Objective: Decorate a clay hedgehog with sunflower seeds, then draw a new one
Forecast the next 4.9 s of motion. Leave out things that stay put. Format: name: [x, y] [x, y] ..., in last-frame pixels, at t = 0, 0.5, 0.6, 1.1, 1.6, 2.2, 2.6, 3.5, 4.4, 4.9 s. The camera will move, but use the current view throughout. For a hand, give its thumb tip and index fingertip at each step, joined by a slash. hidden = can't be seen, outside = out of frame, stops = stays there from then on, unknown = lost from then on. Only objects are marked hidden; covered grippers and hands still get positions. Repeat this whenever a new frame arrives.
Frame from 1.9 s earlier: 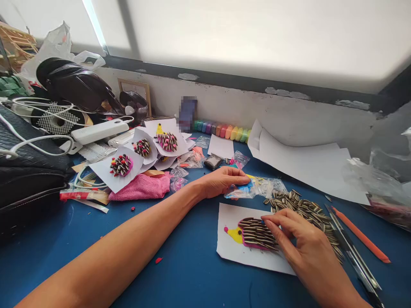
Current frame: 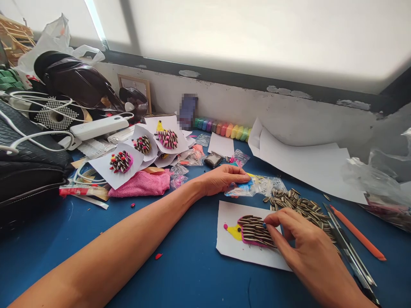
clear bag of blue clay: [241, 189] [241, 189] [241, 189] [241, 189] [241, 189] [254, 199] [268, 215] [275, 220] [272, 223] [272, 226]
left hand: [256, 178]/[247, 181] [257, 179]/[247, 182] [257, 178]/[248, 182] [258, 178]/[248, 182] [257, 178]/[248, 182] [269, 190]/[256, 195] [287, 205]/[270, 208] [302, 208]/[273, 210] [297, 207]/[267, 214] [301, 220]/[272, 218]
right hand: [268, 223]/[265, 228] [268, 221]/[265, 224] [268, 220]/[265, 224] [266, 223]/[263, 227] [272, 216]/[266, 217] [278, 209]/[274, 219] [280, 213]/[277, 219] [279, 218]/[278, 223] [280, 219]/[275, 205] [283, 219]/[278, 209]

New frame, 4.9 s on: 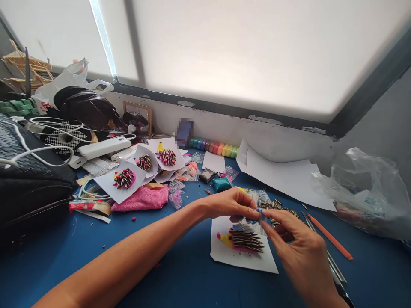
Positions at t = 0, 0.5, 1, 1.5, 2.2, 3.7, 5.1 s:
clear bag of blue clay: [249, 222] [250, 223] [249, 213] [229, 193] [214, 195] stops
small blue clay bit: [262, 216] [265, 217] [286, 211] [273, 220] [273, 211] [266, 218] hidden
left hand: [270, 218]/[254, 221] [271, 220]/[257, 223] [269, 206]/[254, 212] [228, 191]/[233, 189] [278, 218]/[275, 217] [277, 209]/[261, 205] [286, 196]/[299, 232]
right hand: [261, 221]/[258, 214] [265, 219]/[262, 222] [283, 212]/[283, 215] [279, 215]/[280, 226] [276, 212]/[269, 216] [269, 219]/[274, 215] [269, 217]/[270, 201]

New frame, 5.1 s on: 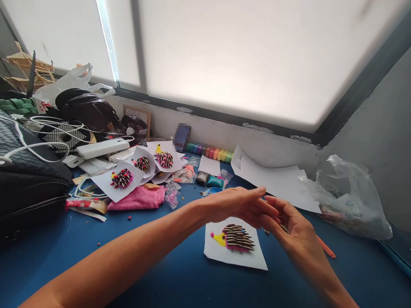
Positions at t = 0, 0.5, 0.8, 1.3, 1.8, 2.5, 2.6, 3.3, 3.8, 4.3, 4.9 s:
small blue clay bit: hidden hidden hidden hidden hidden [257, 215] [256, 216] [243, 235] [241, 235] [242, 230] hidden
left hand: [272, 192]/[284, 225] [274, 196]/[283, 230] [275, 209]/[276, 222] [267, 203]/[259, 209] [265, 204]/[255, 215] [268, 212]/[258, 225] [264, 213]/[257, 225] [253, 207]/[248, 215] [252, 207]/[248, 214] [252, 207]/[248, 215] [240, 233]/[242, 237]
right hand: [258, 213]/[260, 200] [258, 211]/[260, 198] [267, 209]/[268, 198] [277, 208]/[273, 220] [268, 215]/[265, 218] [257, 215]/[259, 214] [256, 216]/[259, 214] [243, 232]/[246, 243] [242, 232]/[245, 244] [244, 231]/[242, 237] [248, 231]/[243, 231]

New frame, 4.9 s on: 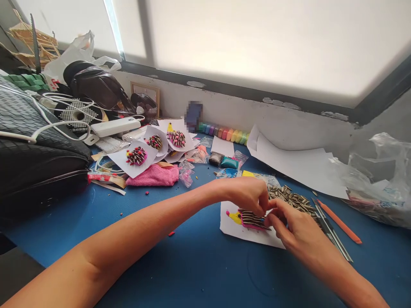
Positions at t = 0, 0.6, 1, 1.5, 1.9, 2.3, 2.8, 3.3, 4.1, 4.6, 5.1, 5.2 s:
small blue clay bit: hidden hidden hidden hidden hidden hidden hidden hidden hidden [295, 205] [282, 196] [283, 199]
left hand: [260, 215]/[261, 219] [258, 218]/[259, 226] [257, 214]/[252, 221] [260, 211]/[263, 217] [264, 210]/[269, 217] [292, 208]/[288, 216] [311, 216]/[316, 226] [286, 176]/[315, 202] [281, 170]/[336, 201] [301, 210]/[304, 202] [276, 204]/[282, 204] [280, 202]/[283, 203]
right hand: [269, 214]/[262, 214] [271, 213]/[259, 209] [272, 211]/[262, 209] [270, 216]/[271, 225] [266, 215]/[268, 223] [274, 203]/[284, 215] [311, 192]/[300, 174] [272, 231]/[292, 176] [309, 196]/[314, 168] [315, 189]/[302, 179] [294, 193]/[284, 195] [288, 196]/[280, 197]

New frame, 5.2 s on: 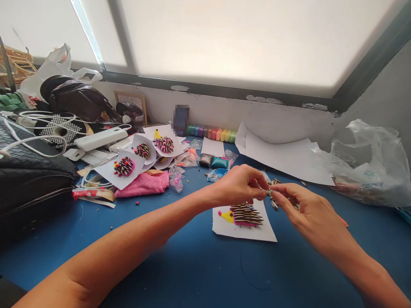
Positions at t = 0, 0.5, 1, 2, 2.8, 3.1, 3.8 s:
small blue clay bit: [269, 192] [269, 195] [271, 196] [251, 208] [253, 210] [252, 211] hidden
left hand: [266, 196]/[269, 196] [257, 211]/[261, 211] [249, 211]/[252, 219] [250, 200]/[255, 206] [250, 199]/[251, 205] [248, 199]/[251, 205] [244, 206]/[245, 214]
right hand: [272, 189]/[267, 191] [271, 193]/[269, 201] [272, 194]/[270, 202] [253, 209]/[254, 214] [256, 212]/[254, 219] [253, 212]/[256, 221] [259, 212]/[253, 218]

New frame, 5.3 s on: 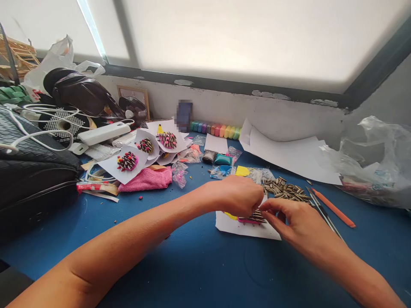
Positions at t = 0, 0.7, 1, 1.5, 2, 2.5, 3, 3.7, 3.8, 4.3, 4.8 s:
clear bag of blue clay: [221, 172] [221, 172] [221, 172] [221, 172] [221, 172] [231, 175] [228, 173] [258, 180] [266, 183] [274, 194] [274, 198]
left hand: [246, 209]/[244, 215] [244, 207]/[242, 213] [245, 206]/[243, 213] [244, 206]/[243, 213] [244, 203]/[242, 210] [228, 175]/[231, 174] [222, 171]/[224, 162] [252, 179]/[249, 175] [262, 184]/[257, 179] [275, 188]/[270, 185] [274, 185]/[270, 184]
right hand: [264, 209]/[260, 218] [262, 210]/[257, 216] [262, 210]/[255, 215] [268, 213]/[260, 214] [269, 214]/[261, 216] [267, 198]/[268, 207] [267, 197]/[269, 207] [276, 187]/[270, 194] [278, 187]/[270, 193] [282, 192]/[276, 198] [279, 194]/[271, 195]

